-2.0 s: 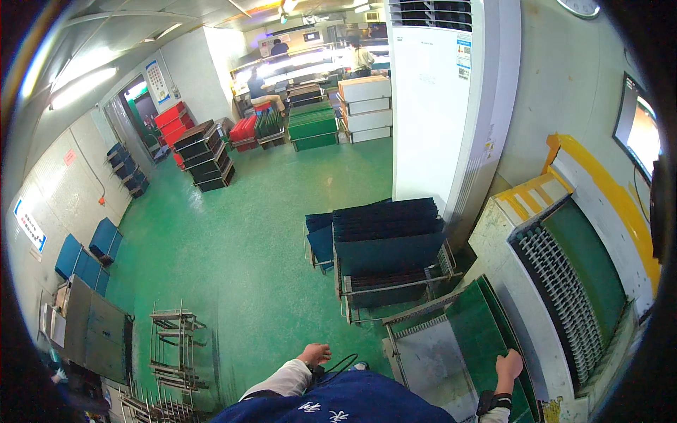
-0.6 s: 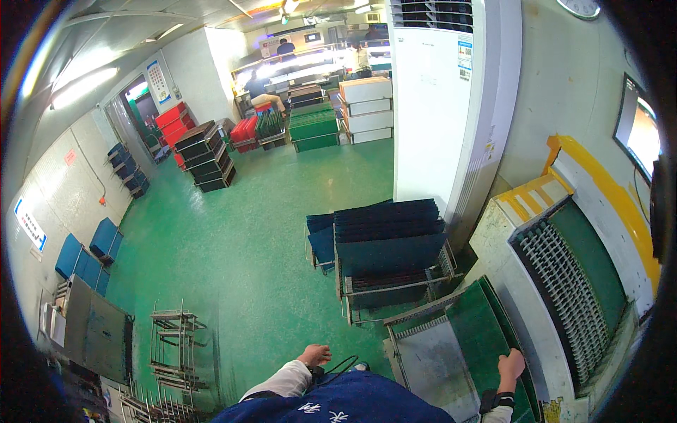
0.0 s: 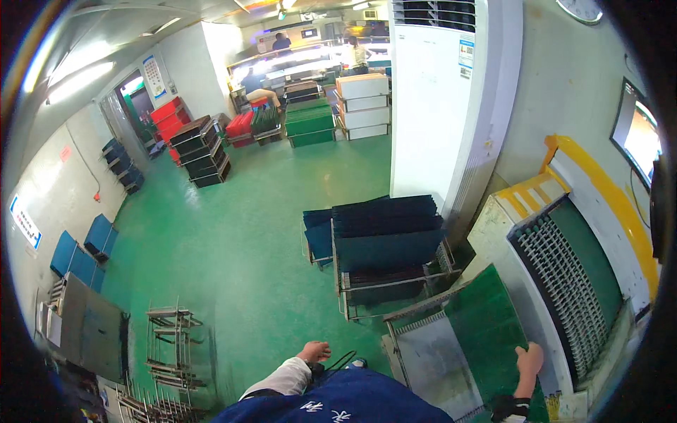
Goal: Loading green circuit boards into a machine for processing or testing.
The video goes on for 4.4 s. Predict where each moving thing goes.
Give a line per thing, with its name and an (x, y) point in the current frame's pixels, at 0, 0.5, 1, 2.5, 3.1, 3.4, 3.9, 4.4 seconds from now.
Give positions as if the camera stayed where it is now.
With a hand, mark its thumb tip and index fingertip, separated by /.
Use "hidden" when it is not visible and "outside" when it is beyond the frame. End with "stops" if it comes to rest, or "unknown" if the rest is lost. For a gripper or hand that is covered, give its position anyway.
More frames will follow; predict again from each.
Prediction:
green circuit board: (492, 338) (561, 303) (560, 299) (565, 295) (566, 293) (567, 293) (565, 289) (576, 283)
right hand: (519, 352)/(527, 349) (583, 364)/(585, 360) (556, 375)/(560, 367) (550, 331)/(543, 332) (551, 328)/(544, 328) (552, 328)/(544, 328) (550, 327)/(542, 326) (515, 351)/(519, 346)

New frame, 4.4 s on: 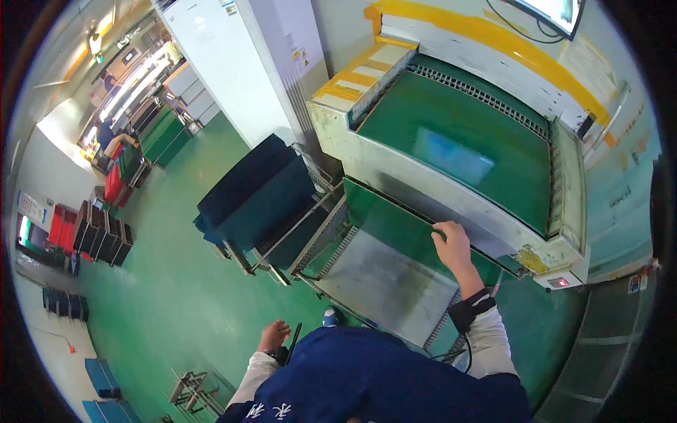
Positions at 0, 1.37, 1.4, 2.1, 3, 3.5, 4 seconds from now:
green circuit board: (413, 233) (413, 241) (412, 240) (407, 232) (396, 233) (391, 236) (393, 240)
left hand: (280, 324)/(284, 323) (281, 299)/(284, 299) (280, 300)/(283, 299) (282, 304)/(286, 304) stops
right hand: (437, 235)/(439, 227) (421, 241)/(426, 243) (421, 240)/(427, 242) (428, 235)/(437, 232) (429, 237)/(437, 232) (428, 237)/(428, 219) (424, 244)/(425, 227)

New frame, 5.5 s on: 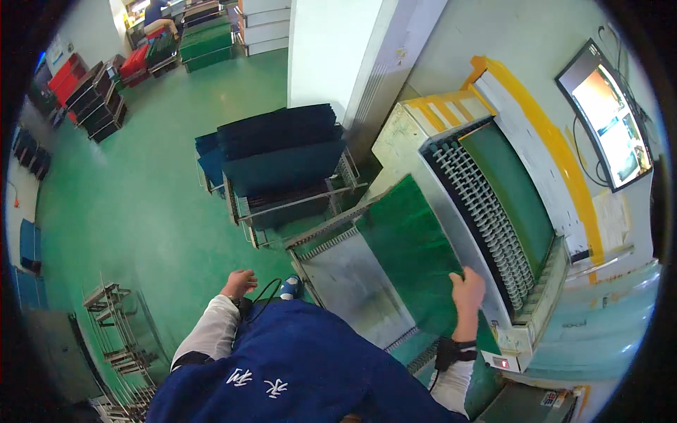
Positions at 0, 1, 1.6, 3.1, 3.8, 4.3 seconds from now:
green circuit board: (421, 259) (476, 239) (477, 239) (489, 228) stops
right hand: (454, 276)/(464, 278) (473, 316)/(476, 307) (461, 297)/(461, 292) (472, 271)/(467, 269) stops

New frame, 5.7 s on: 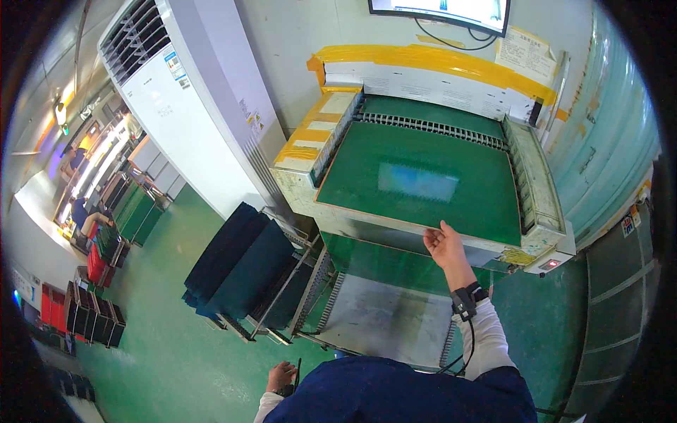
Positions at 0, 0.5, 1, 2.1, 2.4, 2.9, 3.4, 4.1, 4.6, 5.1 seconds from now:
green circuit board: (421, 178) (404, 163) stops
right hand: (445, 222)/(435, 228) (412, 257)/(418, 256) (414, 264)/(419, 258) (418, 263)/(421, 251) stops

